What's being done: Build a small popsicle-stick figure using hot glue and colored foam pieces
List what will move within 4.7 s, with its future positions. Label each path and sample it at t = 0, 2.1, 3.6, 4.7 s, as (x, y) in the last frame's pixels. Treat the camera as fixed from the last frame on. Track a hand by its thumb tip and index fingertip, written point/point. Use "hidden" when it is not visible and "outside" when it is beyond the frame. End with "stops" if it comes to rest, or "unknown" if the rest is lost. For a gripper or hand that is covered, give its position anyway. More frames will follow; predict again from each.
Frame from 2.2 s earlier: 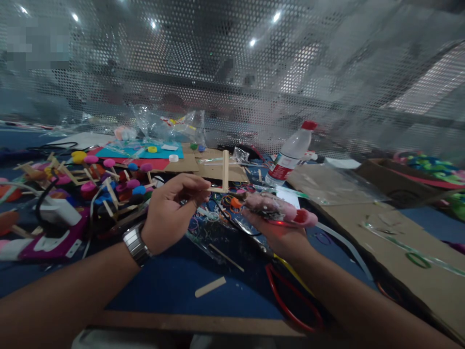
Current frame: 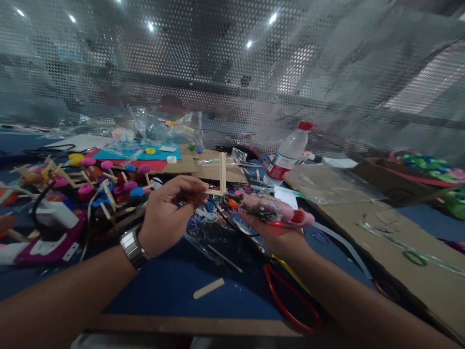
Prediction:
pink hot glue gun: (275, 210) hidden (280, 197) (275, 198)
glued popsicle-stick figure: (222, 183) (192, 159) (232, 197) (229, 201)
orange foam piece: (233, 204) hidden (242, 207) (239, 208)
left hand: (207, 196)/(206, 193) (190, 175)/(184, 174) (214, 203)/(212, 208) (216, 211)/(215, 211)

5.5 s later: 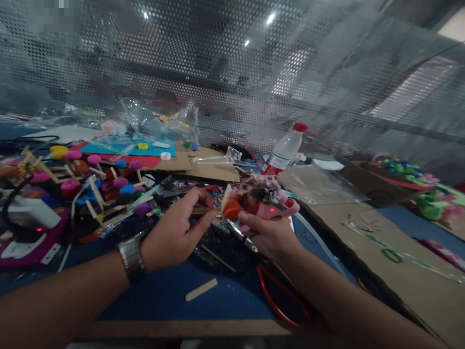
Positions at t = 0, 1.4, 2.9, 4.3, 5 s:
glued popsicle-stick figure: (223, 205) (224, 221) (225, 225) (222, 212) (224, 213)
orange foam piece: (232, 209) (233, 217) (234, 223) (234, 214) (234, 214)
left hand: (214, 211)/(211, 212) (220, 214)/(215, 220) (219, 219)/(216, 228) (219, 216)/(215, 220) (220, 217)/(216, 221)
right hand: (234, 212)/(234, 201) (239, 233)/(240, 211) (240, 241)/(238, 201) (236, 225)/(235, 195) (237, 223)/(241, 203)

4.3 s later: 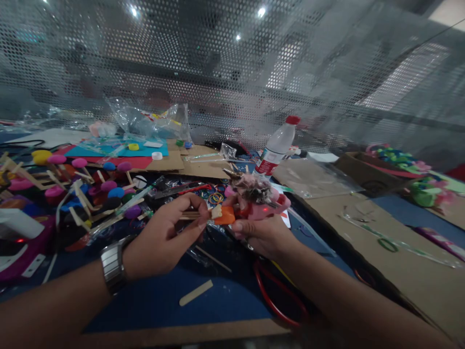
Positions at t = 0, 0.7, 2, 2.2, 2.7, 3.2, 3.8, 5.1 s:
glued popsicle-stick figure: (213, 213) (214, 214) (215, 217) (215, 218) (215, 218) (199, 217) (215, 224) (213, 219)
right hand: (227, 226)/(227, 195) (228, 224)/(233, 203) (229, 223)/(229, 204) (229, 223)/(224, 205) (230, 226)/(230, 207) (230, 227)/(233, 212) (229, 231)/(231, 212) (226, 228)/(228, 208)

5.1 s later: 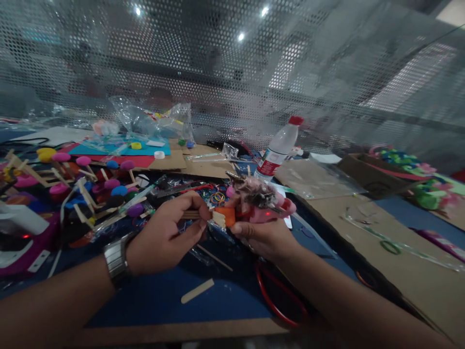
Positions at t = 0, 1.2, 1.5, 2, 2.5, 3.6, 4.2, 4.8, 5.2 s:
pink hot glue gun: (262, 203) (261, 192) (261, 193) (258, 193) stops
glued popsicle-stick figure: (216, 218) (216, 192) (223, 199) (220, 200) (222, 202) (224, 204) (223, 204) (222, 202) (214, 213)
orange foam piece: (227, 215) (225, 193) (230, 196) (219, 193) (224, 198) (230, 202) (231, 203) (231, 205) (227, 209)
left hand: (208, 219)/(207, 222) (207, 206)/(218, 198) (217, 219)/(224, 204) (225, 228)/(224, 215) (222, 228)/(225, 216) (220, 227)/(225, 216) (216, 221)/(225, 211) (204, 199)/(212, 201) (218, 209)/(209, 240)
right hand: (229, 227)/(230, 207) (232, 199)/(234, 184) (235, 197)/(241, 192) (232, 197)/(231, 184) (231, 199)/(228, 184) (232, 206)/(230, 191) (233, 206)/(231, 191) (234, 207)/(233, 188) (230, 214)/(231, 187)

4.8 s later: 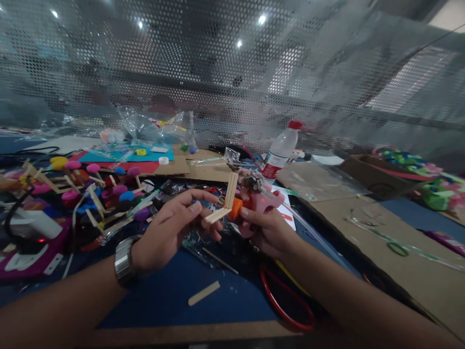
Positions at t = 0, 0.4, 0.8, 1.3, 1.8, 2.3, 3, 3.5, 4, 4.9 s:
glued popsicle-stick figure: (227, 206) (220, 216) (217, 229) (223, 239) (224, 241) (224, 240) (225, 239) (225, 240) (226, 240) (217, 223)
orange foam piece: (235, 208) (232, 212) (231, 216) (233, 229) (234, 232) (234, 230) (236, 230) (237, 232) (236, 232) (225, 204)
left hand: (210, 202)/(217, 205) (223, 212)/(214, 242) (233, 232)/(220, 249) (237, 247)/(220, 260) (236, 250)/(218, 264) (239, 247)/(225, 260) (234, 245)/(224, 259) (234, 243)/(223, 258) (234, 246)/(221, 260) (226, 222)/(217, 236)
right hand: (238, 210)/(236, 192) (234, 216)/(235, 190) (232, 225)/(231, 201) (237, 242)/(238, 217) (234, 245)/(242, 222) (239, 243)/(242, 220) (241, 244)/(241, 220) (240, 247)/(248, 220) (238, 247)/(244, 222) (243, 207)/(238, 195)

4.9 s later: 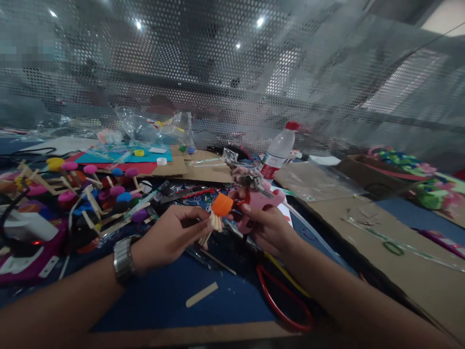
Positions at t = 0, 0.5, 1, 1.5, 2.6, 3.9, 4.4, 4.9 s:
pink hot glue gun: (256, 195) (248, 200) (247, 201) (253, 198) (257, 195) (257, 195) (257, 196) (253, 200)
glued popsicle-stick figure: (214, 224) (207, 213) (204, 225) (217, 218) (222, 217) (223, 218) (224, 219) (216, 225)
orange foam piece: (222, 205) (200, 191) (194, 204) (197, 206) (207, 223) (210, 227) (211, 227) (200, 228)
left hand: (224, 223)/(215, 237) (223, 222)/(212, 221) (231, 232)/(217, 225) (221, 232)/(213, 196) (185, 177)/(185, 190) (188, 197)/(211, 204) (209, 232)/(214, 220) (212, 230)/(220, 217)
right hand: (240, 208)/(236, 196) (226, 218)/(229, 204) (216, 230)/(223, 214) (225, 218)/(232, 205) (231, 204)/(239, 197) (231, 203)/(239, 196) (231, 203)/(240, 196) (229, 212)/(238, 203)

